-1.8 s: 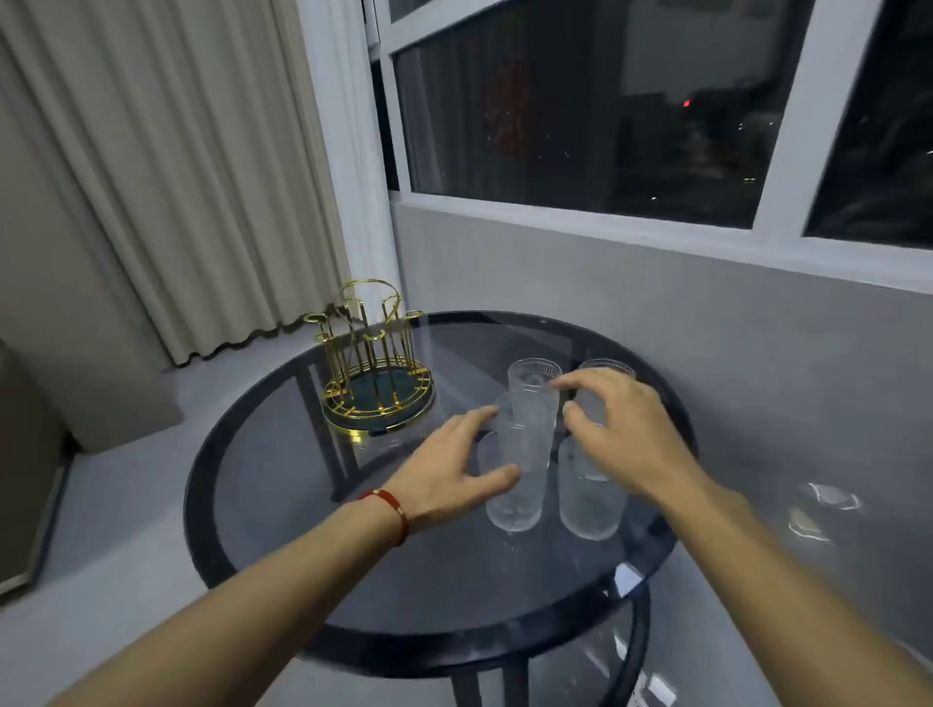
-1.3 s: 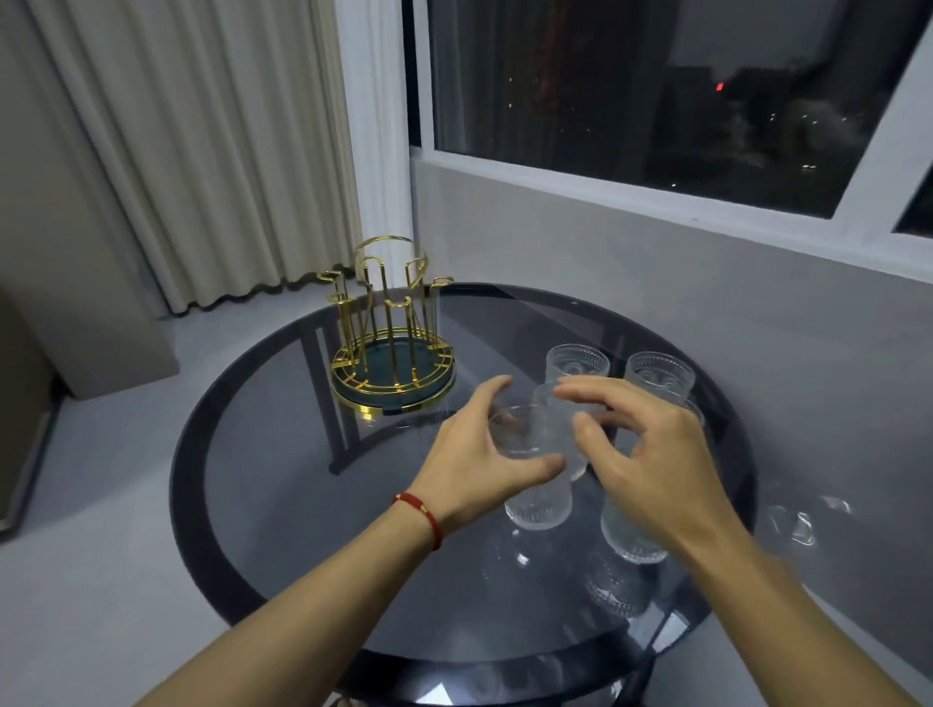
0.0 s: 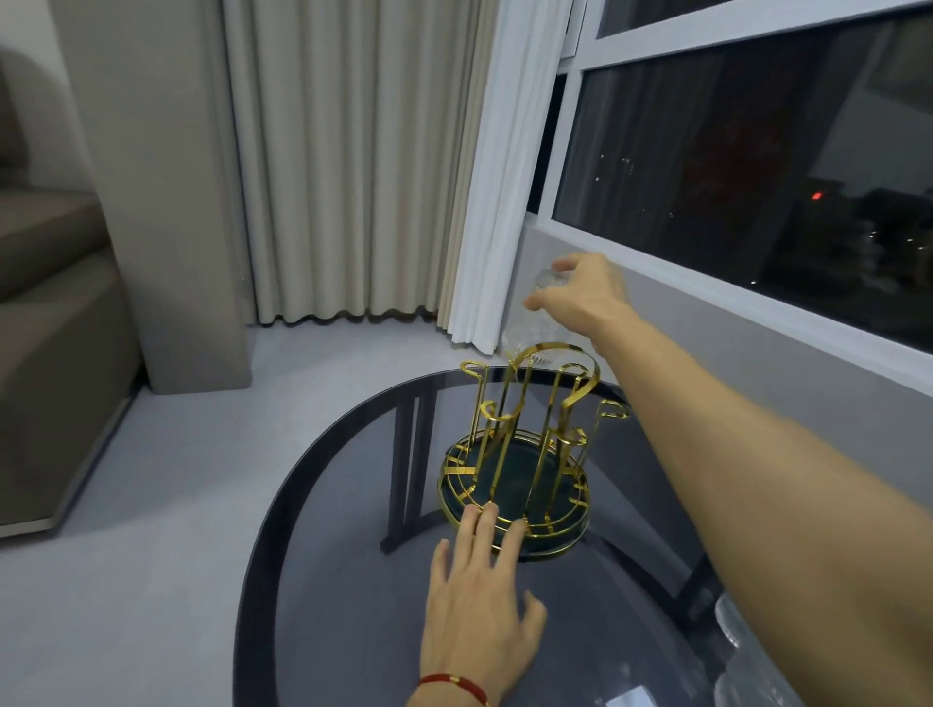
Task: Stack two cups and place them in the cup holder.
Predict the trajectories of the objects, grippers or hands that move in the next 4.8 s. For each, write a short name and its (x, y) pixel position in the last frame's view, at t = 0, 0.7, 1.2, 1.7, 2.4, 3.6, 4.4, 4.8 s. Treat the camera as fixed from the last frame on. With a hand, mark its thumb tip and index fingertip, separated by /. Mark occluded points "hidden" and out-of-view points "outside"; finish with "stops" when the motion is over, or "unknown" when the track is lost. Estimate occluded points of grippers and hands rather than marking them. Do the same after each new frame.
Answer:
clear ribbed glass cup: (534, 321) (517, 385) (509, 383) stops
clear ribbed glass cup: outside outside outside outside outside (634, 355) (573, 384) (565, 393)
left hand: (534, 588)/(523, 509) (530, 592)/(523, 511) (528, 585)/(516, 514) outside outside/(792, 694) (542, 576)/(527, 504) stops
right hand: (525, 300)/(557, 265) (497, 364)/(516, 346) (650, 449)/(623, 432) outside outside (631, 322)/(672, 313) (574, 379)/(576, 333) (575, 400)/(572, 350)

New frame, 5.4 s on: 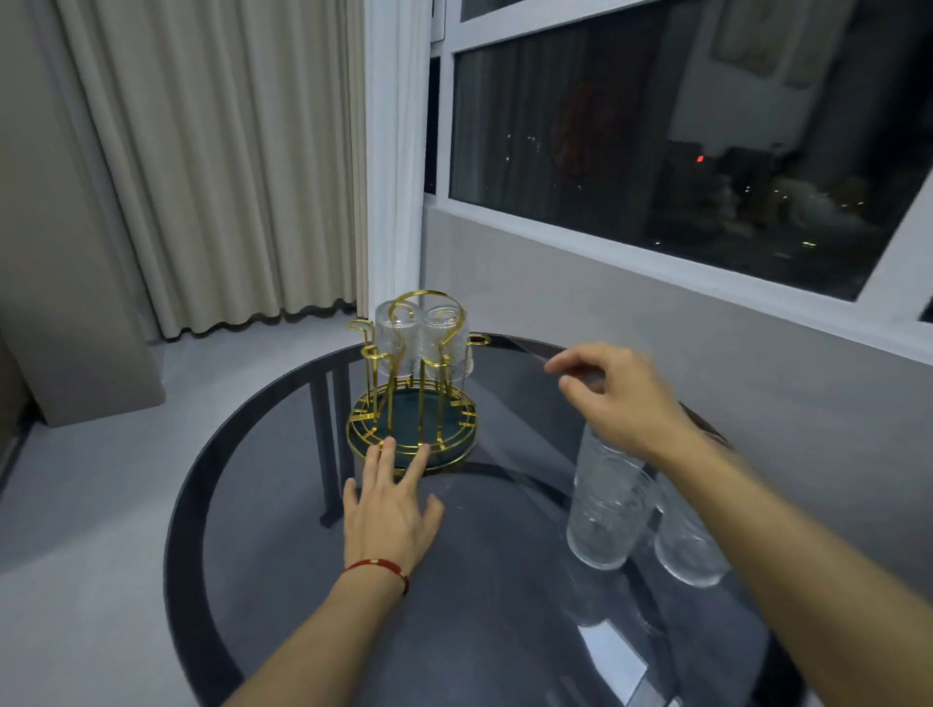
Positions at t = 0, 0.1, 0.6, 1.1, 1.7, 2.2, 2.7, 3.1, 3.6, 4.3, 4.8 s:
clear ribbed glass cup: (608, 516) (608, 516) (613, 515) (524, 493) (510, 444) (340, 286) (354, 337) (357, 355) stops
clear ribbed glass cup: (691, 542) (691, 542) (691, 542) (691, 542) (691, 542) (691, 542) (691, 542) (691, 542) (691, 542) (708, 526) (616, 512)
left hand: (438, 490)/(425, 437) (473, 500)/(459, 442) (647, 534)/(591, 454) (548, 518)/(504, 450) (448, 500)/(423, 433) (439, 502)/(418, 437) (436, 502)/(417, 439) (438, 501)/(418, 442) (436, 504)/(414, 440) (585, 533)/(555, 458) (656, 545)/(589, 462)
right hand: (566, 380)/(545, 371) (602, 405)/(577, 393) (698, 503)/(674, 479) (570, 490)/(545, 482) (512, 446)/(536, 396) (328, 285)/(343, 221) (336, 329)/(342, 285) (348, 342)/(344, 312) (393, 424)/(385, 356) (664, 525)/(770, 474) (596, 567)/(618, 465)

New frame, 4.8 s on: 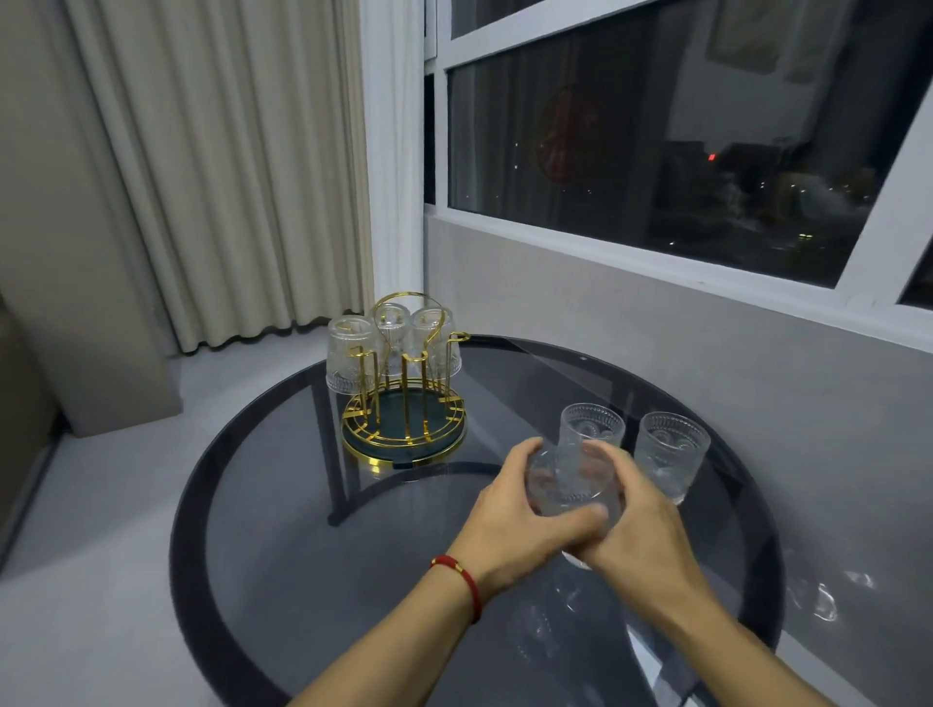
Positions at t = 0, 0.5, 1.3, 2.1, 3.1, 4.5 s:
clear ribbed glass cup: (571, 488) (496, 424) (461, 334) (447, 366) stops
clear ribbed glass cup: (669, 455) (669, 455) (669, 455) (669, 455) (660, 452) (362, 347)
left hand: (602, 515)/(550, 444) (485, 410)/(457, 398) (432, 477)/(410, 430) (436, 480)/(409, 431) (556, 502)/(542, 435) (418, 495)/(409, 437)
right hand: (552, 539)/(576, 446) (520, 417)/(505, 416) (440, 318)/(487, 289) (455, 395)/(471, 346) (628, 465)/(686, 460) (343, 339)/(366, 294)

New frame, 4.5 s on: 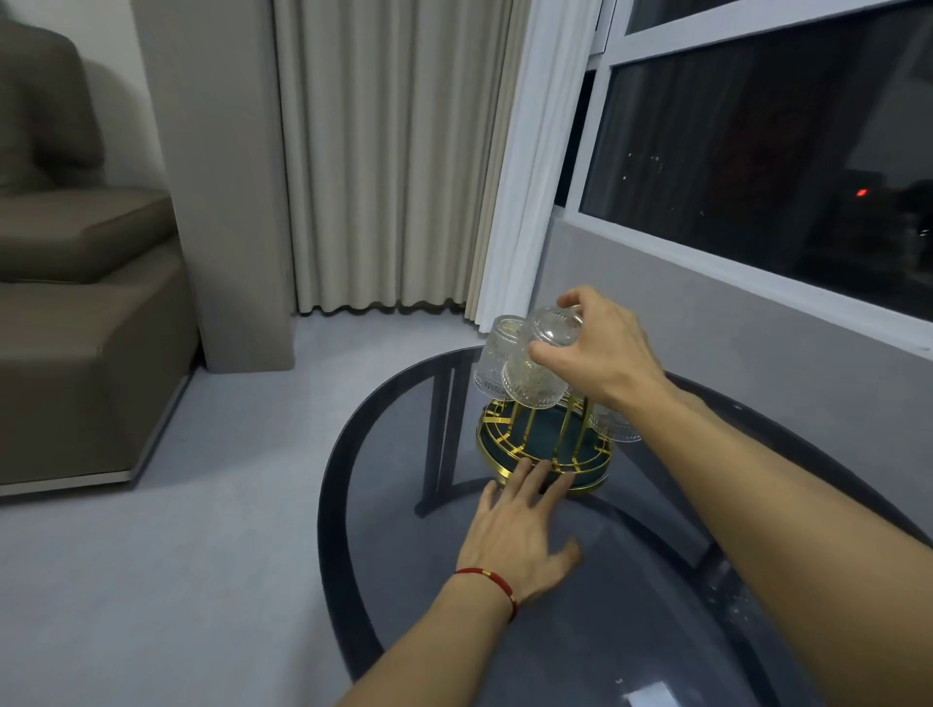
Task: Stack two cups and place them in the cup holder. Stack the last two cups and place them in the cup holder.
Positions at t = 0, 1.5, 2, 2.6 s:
clear ribbed glass cup: (542, 357) (530, 393) stops
clear ribbed glass cup: hidden (781, 539) (691, 524) (661, 398)
left hand: (576, 535)/(568, 465) (715, 562)/(687, 472) (711, 510)/(649, 452) (580, 536)/(570, 469)
right hand: (531, 345)/(558, 299) (742, 553)/(802, 531) (718, 543)/(706, 493) (664, 386)/(708, 341)

